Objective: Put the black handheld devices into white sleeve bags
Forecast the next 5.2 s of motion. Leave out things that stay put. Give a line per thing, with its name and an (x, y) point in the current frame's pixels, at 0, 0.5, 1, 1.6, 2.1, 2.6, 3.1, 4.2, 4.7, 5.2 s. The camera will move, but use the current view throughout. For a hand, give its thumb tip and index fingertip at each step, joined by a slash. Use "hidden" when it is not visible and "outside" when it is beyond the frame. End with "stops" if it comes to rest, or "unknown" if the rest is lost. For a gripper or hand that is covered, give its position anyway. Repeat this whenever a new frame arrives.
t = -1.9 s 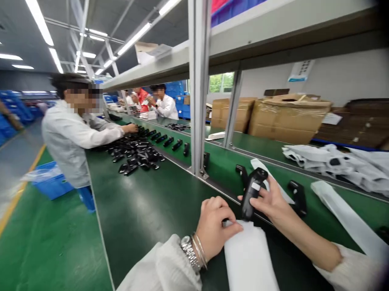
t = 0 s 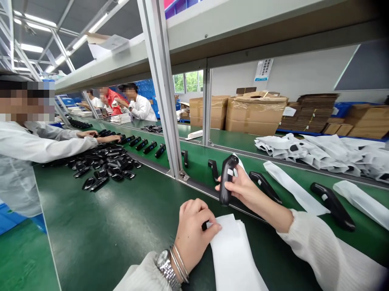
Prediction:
black handheld device: (227, 179) (215, 210) hidden hidden hidden hidden hidden hidden hidden hidden
white sleeve bag: (233, 255) (235, 259) (229, 176) outside stops
black handheld device: hidden hidden (184, 156) (189, 156) (217, 174) (200, 227) hidden hidden hidden hidden
white sleeve bag: hidden hidden (225, 253) (225, 253) (227, 250) (213, 255) hidden (283, 187) stops
left hand: (217, 225)/(214, 228) (216, 217)/(215, 223) (208, 211)/(205, 216) (214, 220)/(209, 234) (216, 224)/(213, 226) (213, 219)/(212, 223) (203, 224)/(205, 217) (205, 226)/(210, 223) (206, 230)/(211, 224) (206, 225)/(212, 223)
right hand: (224, 181)/(227, 162) (219, 209)/(210, 204) (221, 152)/(221, 156) (184, 164)/(186, 160) (216, 178)/(221, 159) (216, 225)/(211, 232) unknown

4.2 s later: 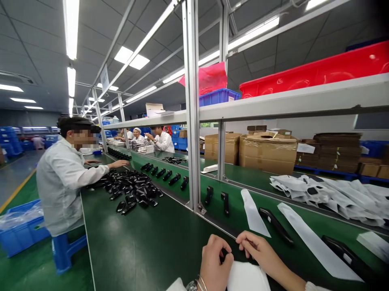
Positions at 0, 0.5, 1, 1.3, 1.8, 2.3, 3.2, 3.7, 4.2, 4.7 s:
black handheld device: (208, 196) (208, 196) (208, 196) (208, 196) (236, 203) (246, 220) hidden hidden hidden hidden
white sleeve bag: (248, 278) (248, 278) (248, 278) (248, 278) (248, 278) (254, 285) (262, 216) (283, 214) stops
black handheld device: hidden hidden hidden hidden (213, 191) (213, 191) (213, 191) (228, 197) (243, 217) hidden
white sleeve bag: hidden hidden hidden hidden hidden hidden (249, 287) (249, 281) (253, 288) (256, 226)
left hand: (226, 257)/(231, 255) (227, 263)/(232, 257) (228, 256)/(233, 255) (234, 255)/(227, 259) (236, 256)/(236, 266) (239, 261)/(235, 260) (229, 252)/(229, 259) (232, 255)/(235, 259) (239, 253)/(237, 258) (232, 251)/(227, 252)
right hand: (241, 240)/(237, 245) (240, 241)/(237, 248) (242, 241)/(237, 246) (243, 240)/(238, 245) (233, 208)/(235, 199) (244, 226)/(251, 203) (248, 193)/(247, 191) (229, 203)/(231, 193) (241, 235)/(237, 222) (246, 198)/(245, 203)

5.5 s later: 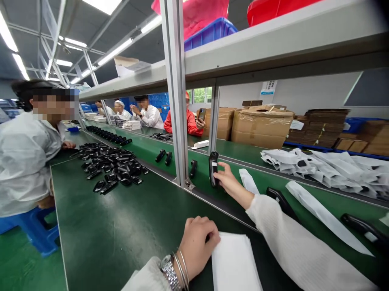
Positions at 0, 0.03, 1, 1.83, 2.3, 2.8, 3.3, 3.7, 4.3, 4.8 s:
white sleeve bag: (235, 263) (236, 265) (237, 273) (244, 184) stops
black handheld device: hidden hidden (193, 170) (200, 170) (239, 204) (226, 226) hidden hidden hidden hidden
white sleeve bag: hidden hidden hidden (231, 269) (239, 276) (241, 279) (242, 194) (233, 177) stops
black handheld device: hidden hidden hidden hidden hidden hidden (193, 168) (197, 169) (233, 199) (228, 214)
white sleeve bag: hidden hidden hidden hidden hidden hidden (238, 277) (229, 271) (239, 277) (235, 266)
left hand: (216, 238)/(216, 244) (217, 236)/(217, 244) (212, 217)/(212, 225) (221, 234)/(220, 244) (225, 238)/(225, 244) (224, 233)/(225, 241) (218, 236)/(214, 237) (221, 234)/(220, 244) (225, 240)/(223, 243) (225, 239)/(225, 244)
right hand: (213, 174)/(216, 164) (215, 177)/(220, 164) (221, 226)/(225, 232) (198, 174)/(199, 171) (237, 209)/(246, 180) (230, 226)/(225, 225) (239, 167)/(241, 172) (195, 175)/(195, 170) (232, 205)/(240, 177) (229, 229)/(230, 197)

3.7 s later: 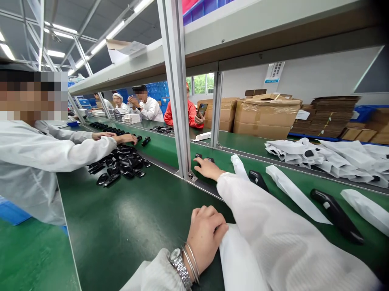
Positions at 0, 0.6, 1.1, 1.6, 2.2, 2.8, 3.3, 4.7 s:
black handheld device: (199, 160) (241, 190) (236, 206) (259, 198) (261, 206) (277, 192) hidden hidden
white sleeve bag: (236, 260) (247, 266) (243, 257) (242, 256) (251, 251) (255, 263) (253, 260) (303, 189)
left hand: (226, 225)/(225, 234) (230, 231)/(229, 234) (231, 230)/(232, 235) (229, 231)/(230, 236) (231, 229)/(234, 236) (233, 226)/(235, 233) (227, 215)/(228, 222) (226, 212)/(224, 214)
right hand: (198, 166)/(198, 161) (238, 196)/(246, 167) (236, 221)/(235, 188) (263, 181)/(261, 173) (255, 188)/(255, 175) (268, 180)/(273, 167) (237, 221)/(226, 220) (255, 202)/(247, 205)

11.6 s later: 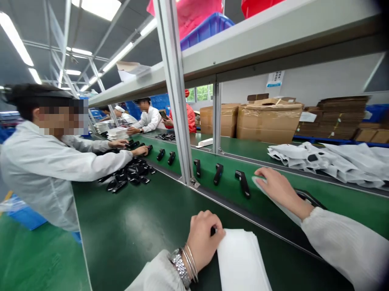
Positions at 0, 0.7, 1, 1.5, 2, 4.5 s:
white sleeve bag: (274, 196) (315, 209) stops
black handheld device: (218, 173) (224, 180) (243, 208) hidden hidden hidden
white sleeve bag: (242, 260) (238, 257) (243, 268) (244, 251) (255, 178) (255, 178)
white sleeve bag: hidden hidden hidden hidden (243, 262) (276, 178)
left hand: (220, 231)/(220, 235) (223, 232)/(224, 238) (230, 233)/(228, 236) (217, 215)/(218, 222) (223, 227)/(220, 238) unknown
right hand: (256, 177)/(256, 176) (228, 179)/(231, 170) (238, 208)/(245, 179) (234, 205)/(234, 213) (215, 175)/(212, 168) (260, 204)/(252, 202)

